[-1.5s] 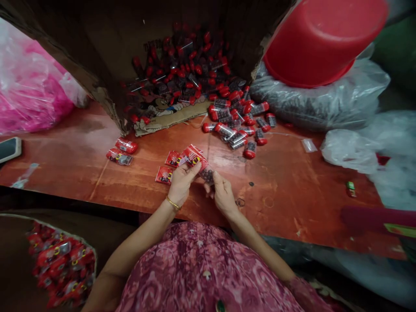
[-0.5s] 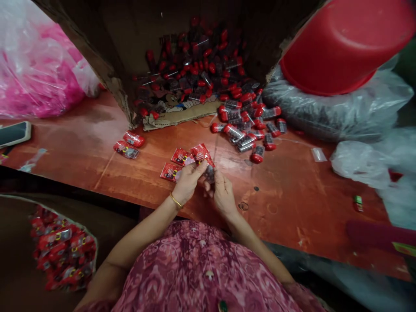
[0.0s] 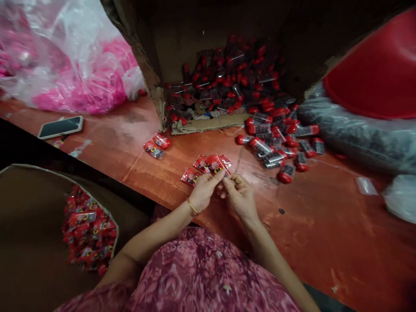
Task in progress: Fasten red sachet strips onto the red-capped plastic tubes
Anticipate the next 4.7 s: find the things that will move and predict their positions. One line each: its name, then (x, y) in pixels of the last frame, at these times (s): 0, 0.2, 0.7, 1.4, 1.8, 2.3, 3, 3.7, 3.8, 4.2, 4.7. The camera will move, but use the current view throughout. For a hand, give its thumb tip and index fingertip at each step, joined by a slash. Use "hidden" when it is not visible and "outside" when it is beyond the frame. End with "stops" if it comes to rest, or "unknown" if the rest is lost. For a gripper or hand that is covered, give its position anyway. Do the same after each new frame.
red printed sachet: (216, 165) (200, 158) (149, 144) (153, 146) stops
red-capped plastic tube: (220, 170) (202, 161) (149, 145) (153, 147) stops
red printed sachet: (202, 164) (202, 164) (202, 164) (202, 164) (202, 164) (202, 164) (202, 164) (194, 161) (195, 161) stops
red-capped plastic tube: hidden hidden (252, 153) (252, 164) (252, 165) (249, 162) (251, 163) (251, 162) (251, 161) (251, 161) (255, 164)
left hand: (226, 168)/(225, 182) (206, 157)/(208, 171) (145, 141)/(159, 141) (152, 156)/(142, 140) (147, 154)/(146, 143) (146, 154)/(146, 144) (203, 165)/(199, 158) (195, 158)/(193, 155) (195, 158)/(195, 157) (196, 160)/(196, 157) (197, 154)/(199, 150)
right hand: (223, 178)/(223, 180) (211, 168)/(213, 176) (258, 157)/(257, 150) (252, 169)/(256, 161) (252, 168)/(255, 161) (250, 166)/(253, 158) (249, 168)/(253, 158) (251, 167)/(253, 157) (251, 167)/(252, 157) (252, 167)/(253, 158) (252, 168)/(255, 160)

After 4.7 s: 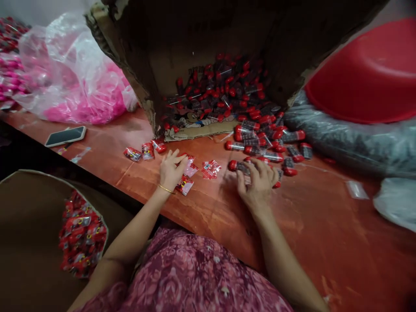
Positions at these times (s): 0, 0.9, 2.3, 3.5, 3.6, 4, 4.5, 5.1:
red printed sachet: (188, 165) (194, 157) (216, 168) (202, 159) (203, 158) (206, 155) (214, 155) (233, 176)
red-capped plastic tube: (239, 167) (233, 159) (227, 187) (210, 176) (212, 174) (209, 169) (215, 168) (234, 176)
left hand: (187, 159)/(189, 156) (196, 160)/(197, 168) (216, 172)/(203, 182) (216, 170)/(217, 173) unknown
right hand: (237, 171)/(240, 164) (202, 161)/(199, 164) (229, 187)/(226, 189) (212, 175)/(208, 178) (210, 175)/(209, 176) (213, 171)/(211, 176) (214, 178)/(214, 176) (230, 182)/(229, 177)

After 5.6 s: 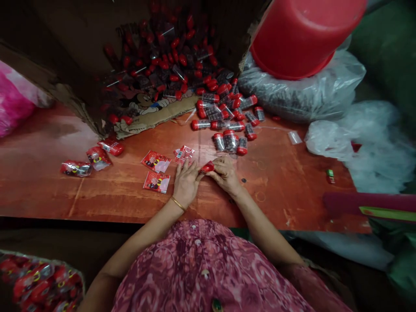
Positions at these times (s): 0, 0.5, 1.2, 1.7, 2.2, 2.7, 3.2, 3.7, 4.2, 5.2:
red printed sachet: (207, 167) (209, 169) (90, 174) (85, 181) stops
red-capped plastic tube: (209, 167) (211, 168) (88, 176) (84, 183) stops
red printed sachet: (185, 154) (185, 154) (185, 154) (188, 156) (185, 150) (186, 154) (189, 163) (177, 157) (185, 161) (187, 164)
red-capped plastic tube: (219, 142) (219, 142) (217, 140) (207, 153) (207, 153) (207, 153) (207, 153) (208, 154) (206, 178) (199, 186)
left hand: (203, 174)/(202, 167) (202, 175)/(202, 168) (99, 172)/(92, 174) (187, 162)/(188, 156) (180, 150)/(186, 149) (187, 163)/(188, 161) (192, 172)/(191, 174) (178, 156)/(177, 164) (183, 159)/(182, 170) (190, 163)/(189, 173)
right hand: (206, 172)/(201, 170) (206, 174)/(204, 172) (213, 147)/(216, 138) (206, 161)/(207, 151) (194, 159)/(190, 152) (196, 153)/(192, 154) (195, 163)/(193, 171) (199, 160)/(208, 148) (215, 178)/(208, 176) (208, 181)/(200, 182)

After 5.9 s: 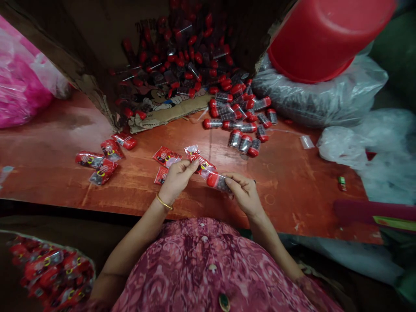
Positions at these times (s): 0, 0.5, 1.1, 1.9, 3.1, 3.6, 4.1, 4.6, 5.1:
red printed sachet: (203, 166) (201, 162) (202, 157) (170, 158) (112, 149) stops
red-capped plastic tube: (218, 182) (214, 175) (211, 167) (174, 161) (114, 151) stops
red printed sachet: (192, 151) (192, 151) (192, 151) (192, 151) (189, 157) (190, 161) (195, 154) (197, 156) (188, 151)
red-capped plastic tube: (235, 139) (235, 139) (235, 139) (235, 139) (235, 139) (235, 139) (235, 139) (235, 139) (226, 148)
left hand: (202, 161)/(197, 174) (213, 170)/(209, 168) (214, 166)/(211, 167) (185, 161)/(184, 166) unknown
right hand: (224, 179)/(216, 180) (220, 176)/(213, 175) (218, 170)/(212, 167) (187, 164)/(192, 165) (195, 160)/(193, 157) (194, 162)/(194, 167) (205, 157)/(202, 158) (203, 154)/(201, 158) (222, 148)/(229, 149)

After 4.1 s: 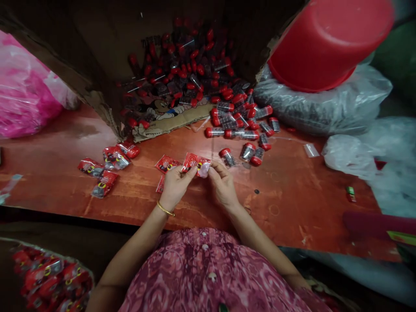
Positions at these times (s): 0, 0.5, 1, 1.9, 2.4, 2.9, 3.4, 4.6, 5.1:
red printed sachet: (196, 166) (198, 168) (190, 163) (188, 172) (193, 176) (191, 173) (187, 167) (180, 167) (128, 169)
red-capped plastic tube: (228, 157) (228, 157) (227, 157) (218, 186) (214, 190) (211, 183) (203, 176) (188, 172) (130, 170)
right hand: (207, 168)/(203, 168) (205, 164)/(202, 168) (224, 157)/(231, 157) (215, 186)/(214, 181) (211, 189)/(212, 184) (207, 182)/(208, 177) (202, 176)/(204, 173) (193, 180)/(194, 176) (217, 152)/(222, 146)

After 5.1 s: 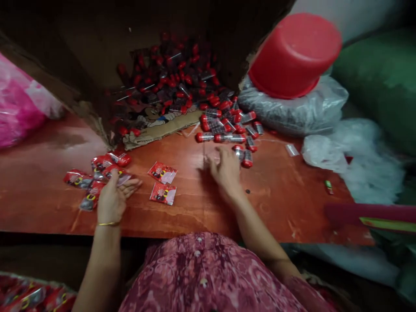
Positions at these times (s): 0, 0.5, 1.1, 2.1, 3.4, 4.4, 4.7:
red printed sachet: (162, 172) (162, 172) (173, 167) (184, 168) (191, 175) (170, 167) (174, 167)
red-capped plastic tube: (238, 153) (209, 159) (209, 161) (211, 163) (206, 189) (188, 178) (186, 180)
left hand: (122, 167)/(130, 177) (151, 172)/(146, 167) (172, 165)/(171, 161) (186, 170)/(186, 174) (192, 170)/(189, 174) (185, 167)/(188, 171) (191, 171)/(190, 175)
right hand: (209, 156)/(214, 150) (204, 168)/(207, 155) (205, 168)/(208, 157) (190, 167)/(192, 180) (211, 186)/(205, 190) (192, 175)/(195, 176) (191, 179)/(193, 179)

